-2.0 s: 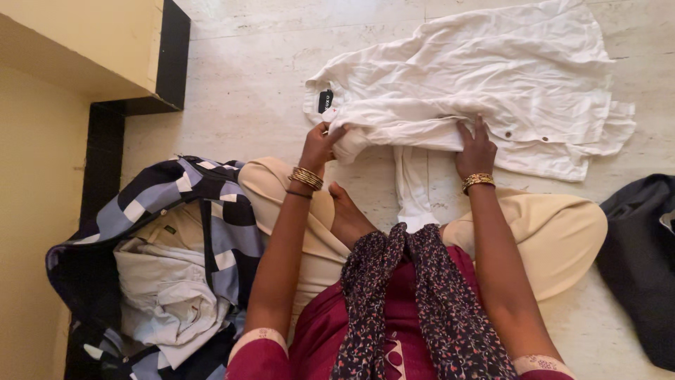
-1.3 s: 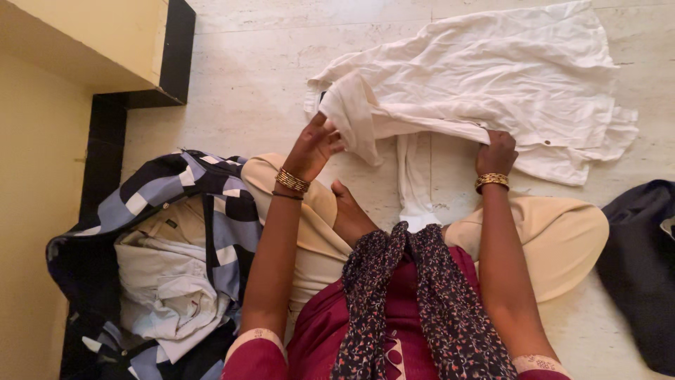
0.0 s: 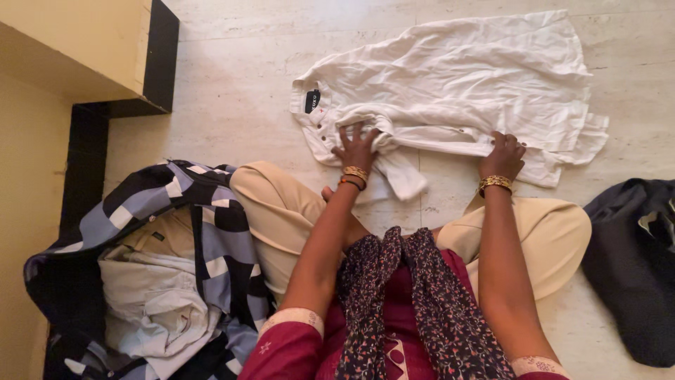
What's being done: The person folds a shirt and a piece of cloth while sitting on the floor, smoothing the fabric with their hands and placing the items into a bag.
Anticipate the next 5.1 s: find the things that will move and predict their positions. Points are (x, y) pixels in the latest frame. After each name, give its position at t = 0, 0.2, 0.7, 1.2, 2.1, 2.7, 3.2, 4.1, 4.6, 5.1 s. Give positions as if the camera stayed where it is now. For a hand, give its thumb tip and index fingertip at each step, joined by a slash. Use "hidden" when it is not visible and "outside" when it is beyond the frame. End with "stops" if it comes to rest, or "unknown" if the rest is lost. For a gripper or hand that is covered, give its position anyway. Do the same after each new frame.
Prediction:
white long-sleeved shirt: (454, 97) (454, 92) (438, 125) (440, 111) (438, 96) (441, 95) (433, 101) (437, 97) (430, 100) (429, 101)
left hand: (381, 157)/(378, 129) (352, 138)/(362, 122) (309, 135)/(331, 126) (342, 35)/(333, 12) (345, 178)/(340, 176) (361, 144)/(350, 146) (366, 166)/(351, 160) (376, 167)/(365, 159) (365, 160)/(358, 161) (365, 157)/(361, 158)
right hand: (493, 149)/(493, 131) (497, 154)/(502, 131) (539, 166)/(529, 162) (557, 66)/(568, 46) (479, 165)/(498, 148) (408, 176)/(412, 165) (386, 145)/(389, 145) (460, 135)/(473, 126) (466, 100)/(484, 90) (546, 88)/(550, 75)

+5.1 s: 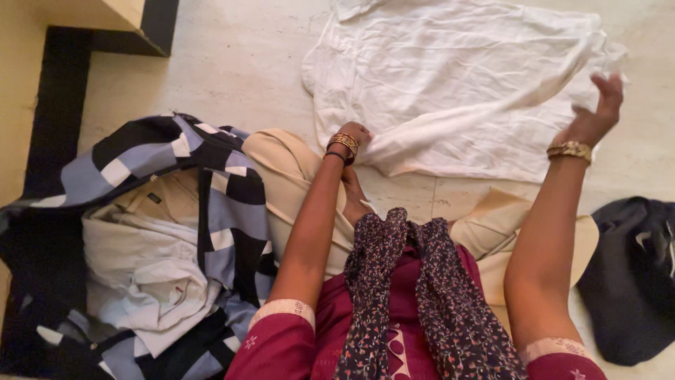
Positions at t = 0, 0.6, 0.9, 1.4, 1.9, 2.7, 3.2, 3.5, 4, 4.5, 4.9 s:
white long-sleeved shirt: (456, 89) (461, 96) (471, 93) (462, 91) (463, 95) (462, 97) (458, 92) (454, 90) (454, 88) (457, 89) (469, 90)
left hand: (374, 136)/(368, 136) (373, 147)/(366, 141) (369, 134)/(361, 126) (356, 100)/(343, 111) (335, 112)/(333, 112) (335, 106)/(333, 105) (387, 165)/(386, 117) (386, 168)/(385, 117) (383, 173)/(386, 116) (395, 143)/(386, 106) (363, 100)/(345, 82)
right hand: (580, 97)/(589, 85) (517, 123)/(548, 129) (570, 130)/(608, 123) (533, 133)/(551, 131) (396, 165)/(402, 154) (416, 156)/(416, 158) (421, 136)/(422, 114) (501, 117)/(516, 101) (500, 97)/(529, 79) (491, 82)/(516, 70) (470, 141)/(479, 119)

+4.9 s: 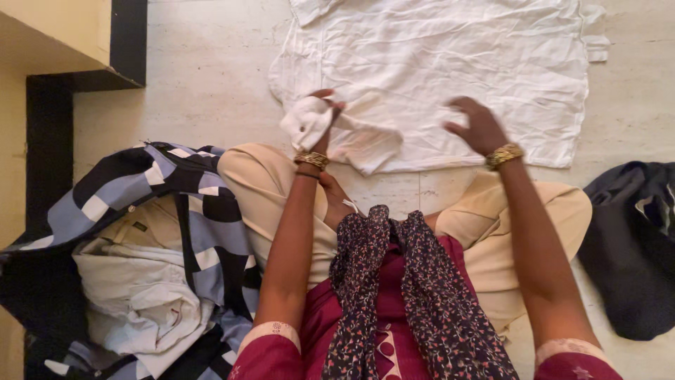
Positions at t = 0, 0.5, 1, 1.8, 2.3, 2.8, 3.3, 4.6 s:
white long-sleeved shirt: (435, 80) (449, 72) (437, 87) (433, 87) (430, 69) (431, 68) (420, 81) (435, 69)
left hand: (332, 106)/(313, 90) (105, 143)/(147, 128) (182, 216)/(166, 196) (169, 134)/(156, 123) (279, 8)/(276, 3) (399, 130)/(378, 90) (342, 112)/(350, 101) (330, 131)/(331, 112)
right hand: (444, 130)/(450, 107) (530, 178)/(542, 152) (541, 169)/(544, 159) (560, 137)/(564, 135) (535, 72)/(546, 57) (415, 90)/(399, 77) (418, 23)/(405, 2) (525, 107)/(538, 101)

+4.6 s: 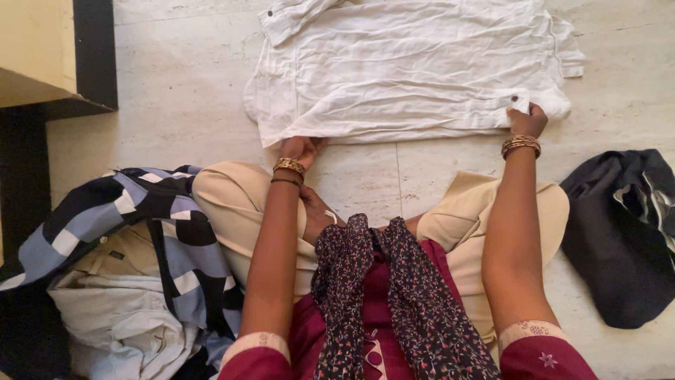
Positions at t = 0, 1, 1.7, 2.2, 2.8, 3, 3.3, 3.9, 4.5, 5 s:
white long-sleeved shirt: (413, 72) (412, 70) (412, 69) (411, 83) (402, 84) (398, 82) (408, 85) (396, 88) (404, 79) (403, 81)
left hand: (313, 142)/(313, 122) (325, 110)/(312, 106) (299, 100)/(285, 109) (265, 132)/(265, 116) (316, 138)/(315, 128) (290, 127)/(288, 128) (338, 138)/(340, 133) (323, 139)/(335, 127) (302, 127)/(309, 119) (294, 140)/(305, 128)
right hand: (507, 102)/(520, 95) (508, 90)/(516, 75) (515, 89)/(551, 73) (544, 132)/(560, 128) (428, 124)/(427, 120) (501, 108)/(515, 112) (499, 86)/(521, 83) outside (519, 94)/(521, 85) (523, 105)/(526, 97)

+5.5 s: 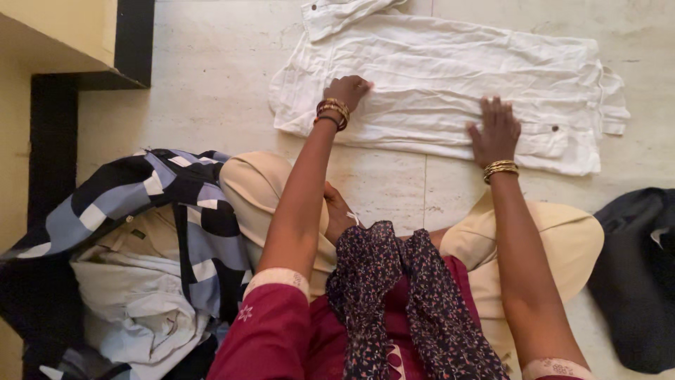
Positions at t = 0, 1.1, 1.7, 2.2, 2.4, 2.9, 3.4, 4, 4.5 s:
white long-sleeved shirt: (445, 93) (429, 94) (440, 106) (432, 113) (432, 115) (433, 120) (437, 119) (411, 108) (435, 118)
left hand: (365, 87)/(362, 86) (379, 127)/(371, 94) (370, 147)/(346, 104) (395, 132)/(388, 100) (396, 137)/(389, 105) (396, 134)/(384, 103) (397, 139)/(390, 107) (394, 133)/(387, 102) (401, 136)/(396, 105)
right hand: (472, 124)/(488, 99) (441, 125)/(455, 100) (499, 138)/(527, 116) (413, 133)/(424, 103) (468, 134)/(489, 107) (498, 132)/(525, 114) (416, 95)/(417, 77) outside (439, 140)/(445, 130)

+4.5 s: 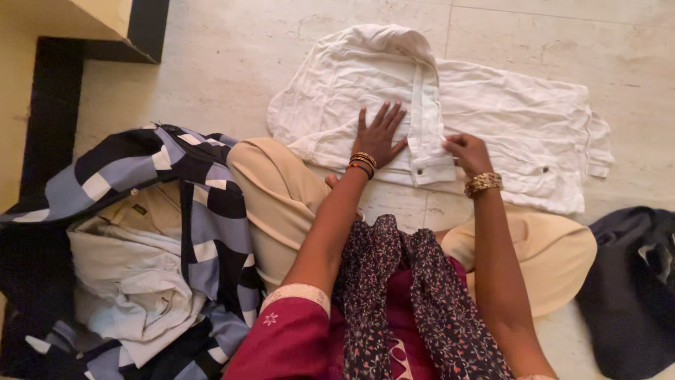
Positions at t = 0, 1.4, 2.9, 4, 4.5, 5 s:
white long-sleeved shirt: (439, 125) (443, 133) (444, 129) (443, 143) stops
left hand: (406, 139)/(403, 108) (362, 74)/(375, 66) (304, 74)/(320, 66) (211, 248)/(226, 216) (422, 225)/(430, 218) (373, 191)/(386, 157)
right hand: (440, 147)/(446, 138) (463, 126)/(454, 111) (524, 101)/(518, 77) (553, 152)/(556, 139) (443, 250)/(442, 192) (531, 159)/(541, 158)

